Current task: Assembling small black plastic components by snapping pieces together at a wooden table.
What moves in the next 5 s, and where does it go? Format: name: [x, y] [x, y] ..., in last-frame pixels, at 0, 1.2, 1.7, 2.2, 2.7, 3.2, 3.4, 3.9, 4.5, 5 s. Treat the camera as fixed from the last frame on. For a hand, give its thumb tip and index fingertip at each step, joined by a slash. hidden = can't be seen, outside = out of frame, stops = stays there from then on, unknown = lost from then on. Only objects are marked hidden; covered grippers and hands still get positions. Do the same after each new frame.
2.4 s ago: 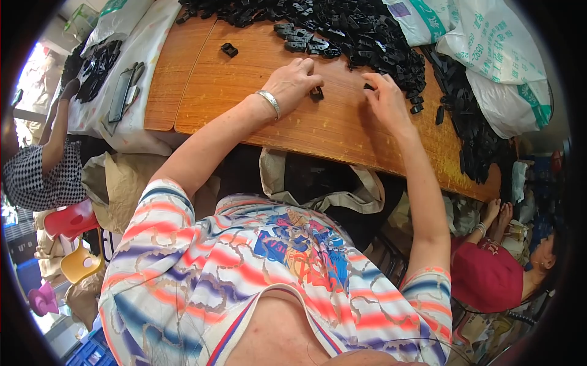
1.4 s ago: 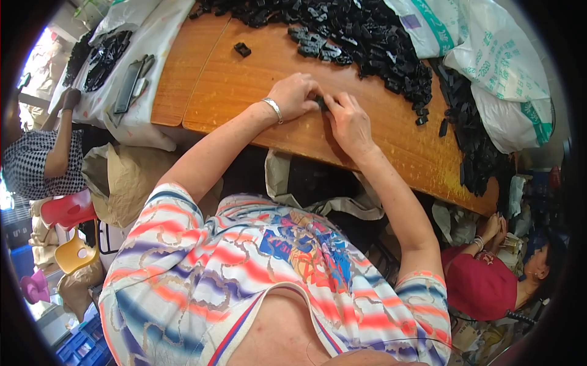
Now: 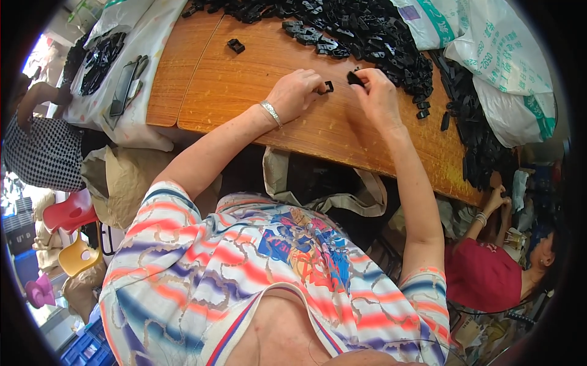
black plastic clip housing: [236, 46] [236, 46] [236, 46] [236, 46] [236, 46] [236, 46] [236, 46] [251, 44] [313, 76] [303, 79]
black plastic clip housing: [328, 87] [313, 162] hidden hidden hidden hidden hidden hidden hidden hidden
black plastic clip lever: [355, 80] [317, 163] hidden hidden hidden hidden hidden hidden hidden hidden
black plastic clip housing: hidden hidden [324, 68] [328, 85] [321, 83] [317, 82] [326, 99] hidden hidden hidden
black plastic clip lever: hidden hidden [341, 60] [354, 73] [334, 81] [322, 86] [330, 100] hidden hidden hidden
black plastic clip lever: hidden hidden hidden hidden hidden hidden hidden hidden [346, 47] [323, 77]
left hand: [318, 93]/[322, 85] [326, 57]/[328, 43] [321, 71]/[318, 62] [321, 88]/[331, 73] [317, 88]/[317, 76] [316, 87]/[316, 77] [310, 90]/[314, 79] [249, 50]/[253, 42] [312, 84]/[309, 75] [299, 84]/[300, 70]
right hand: [354, 85]/[357, 76] [324, 169]/[323, 153] [352, 66]/[346, 59] [351, 79]/[357, 71] [333, 86]/[337, 77] [328, 91]/[323, 79] [333, 107]/[331, 94] [336, 152]/[335, 143] [346, 53]/[348, 45] [325, 81]/[324, 69]

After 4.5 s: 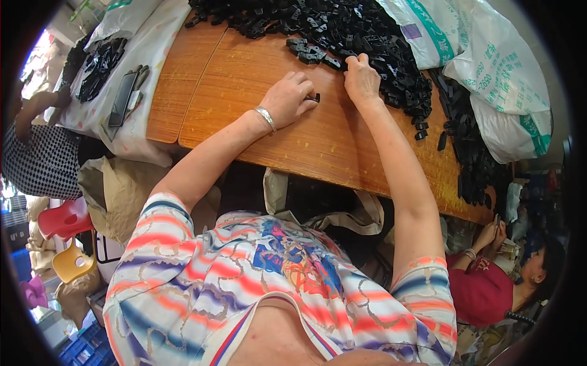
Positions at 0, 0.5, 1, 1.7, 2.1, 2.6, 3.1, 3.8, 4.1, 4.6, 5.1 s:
black plastic clip housing: [315, 97] [304, 100] [299, 99] hidden hidden hidden hidden hidden hidden hidden hidden
black plastic clip lever: [346, 65] [323, 96] [307, 100] hidden hidden hidden hidden hidden hidden hidden hidden
black plastic clip housing: hidden hidden hidden [306, 51] [308, 66] [308, 76] [307, 86] [300, 81] [299, 84] [300, 84] [318, 187]
black plastic clip lever: hidden hidden hidden hidden [329, 63] [333, 85] [337, 90] [313, 81] [310, 85] [304, 86] [323, 188]
left hand: [312, 103]/[309, 94] [299, 102]/[300, 89] [300, 103]/[299, 91] [309, 58]/[305, 49] [305, 74]/[305, 67] [310, 89]/[323, 81] [300, 87]/[307, 77] [301, 90]/[299, 78] [300, 91]/[299, 78] [300, 89]/[301, 73] [302, 56]/[306, 43]
right hand: [345, 71]/[348, 62] [325, 100]/[325, 88] [312, 106]/[308, 92] [319, 196]/[320, 186] [333, 76]/[332, 69] [334, 86]/[334, 86] [334, 95]/[338, 86] [314, 85]/[311, 73] [312, 89]/[309, 77] [312, 90]/[310, 86] [326, 194]/[326, 179]

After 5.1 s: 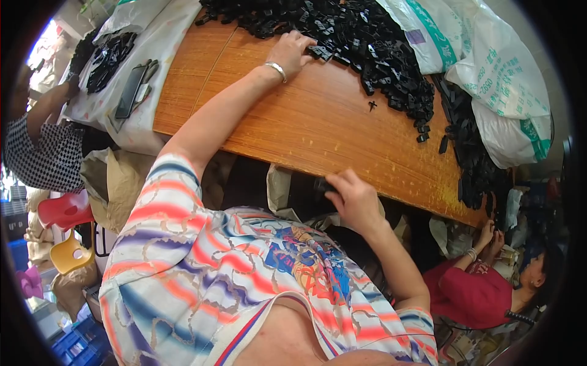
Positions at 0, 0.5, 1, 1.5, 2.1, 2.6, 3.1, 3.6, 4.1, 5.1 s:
black plastic clip housing: hidden [310, 69] [316, 97] [316, 97] [310, 94] [314, 118] hidden hidden hidden hidden
black plastic clip lever: hidden [368, 91] [335, 110] [323, 120] [320, 96] [320, 120] hidden hidden hidden hidden
cross-shaped black plastic scrap: [372, 105] [372, 105] [372, 105] [372, 105] [372, 105] [372, 105] [372, 105] [344, 146] hidden hidden
black plastic clip housing: hidden hidden hidden hidden hidden hidden hidden [317, 61] [314, 92] [321, 102]
left hand: [310, 57]/[314, 45] [311, 73]/[307, 64] [318, 103]/[317, 90] [318, 110]/[316, 109] [305, 97]/[306, 88] [300, 105]/[304, 98] [308, 65]/[315, 55] [314, 54]/[317, 52] [310, 90]/[307, 81] [307, 103]/[308, 93]
right hand: [329, 193]/[330, 178] [365, 100]/[369, 91] [338, 108]/[339, 108] [325, 124]/[329, 113] [324, 98]/[321, 90] [321, 128]/[323, 118] [358, 153]/[359, 144] [347, 151]/[348, 149] [352, 102]/[348, 99] [343, 98]/[346, 87]

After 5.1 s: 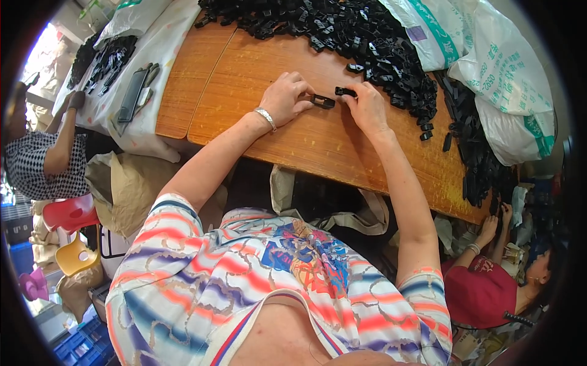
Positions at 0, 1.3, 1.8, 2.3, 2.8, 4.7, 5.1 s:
black plastic clip housing: [322, 102] [317, 206] hidden hidden hidden hidden hidden
black plastic clip lever: [346, 91] [320, 207] hidden hidden hidden hidden hidden
left hand: [308, 103]/[308, 93] [318, 30]/[319, 17] [342, 43]/[341, 37] [300, 26]/[302, 13] outside [300, 14]/[301, 6] [315, 22]/[308, 9]
right hand: [343, 97]/[346, 86] [319, 213]/[323, 200] [310, 208]/[314, 195] [310, 213]/[313, 201] [305, 202]/[310, 190] [310, 210]/[316, 198] [312, 215]/[315, 203]

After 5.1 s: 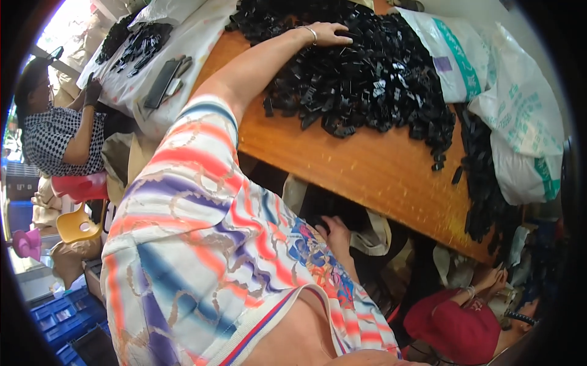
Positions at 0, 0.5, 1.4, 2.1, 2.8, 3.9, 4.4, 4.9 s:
black plastic clip housing: hidden hidden [356, 154] [379, 176] [359, 164] [360, 164] [356, 164] hidden
black plastic clip lever: hidden hidden [380, 176] [388, 167] [366, 168] [369, 168] [361, 167] hidden
left hand: [348, 41]/[344, 27] [321, 89]/[332, 68] [357, 132]/[367, 128] [365, 157]/[378, 148] [360, 164]/[363, 158] [352, 167]/[357, 156] [353, 167]/[357, 155] [347, 140]/[352, 131]
right hand: [317, 226]/[322, 216] [314, 230]/[319, 220] [377, 183]/[387, 172] [387, 170]/[394, 166] [374, 153]/[378, 156] [367, 171]/[371, 161] [363, 176]/[363, 162] [352, 209]/[357, 201]

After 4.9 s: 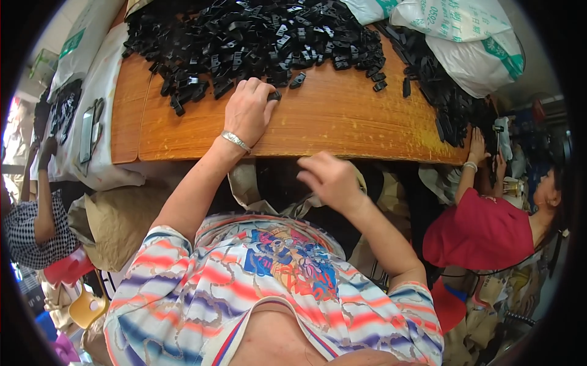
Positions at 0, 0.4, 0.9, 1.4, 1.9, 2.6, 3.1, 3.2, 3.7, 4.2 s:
black plastic clip housing: [274, 96] [294, 115] [299, 119] [295, 117] [287, 115] stops
black plastic clip lever: [380, 86] [381, 88] [333, 109] [350, 109] [305, 114] [298, 117] [292, 117] stops
left hand: [272, 102]/[272, 91] [288, 120]/[287, 113] [294, 126]/[293, 114] [291, 123]/[294, 103] [286, 120]/[285, 105] [287, 123]/[284, 109] stops
right hand: [308, 169]/[309, 158] [383, 91]/[380, 83] [337, 106]/[338, 103] [351, 98]/[355, 96] [309, 120]/[309, 106] [301, 121]/[297, 107] [298, 120]/[294, 109] [299, 122]/[295, 108] [300, 120]/[296, 107] [300, 127]/[299, 103]

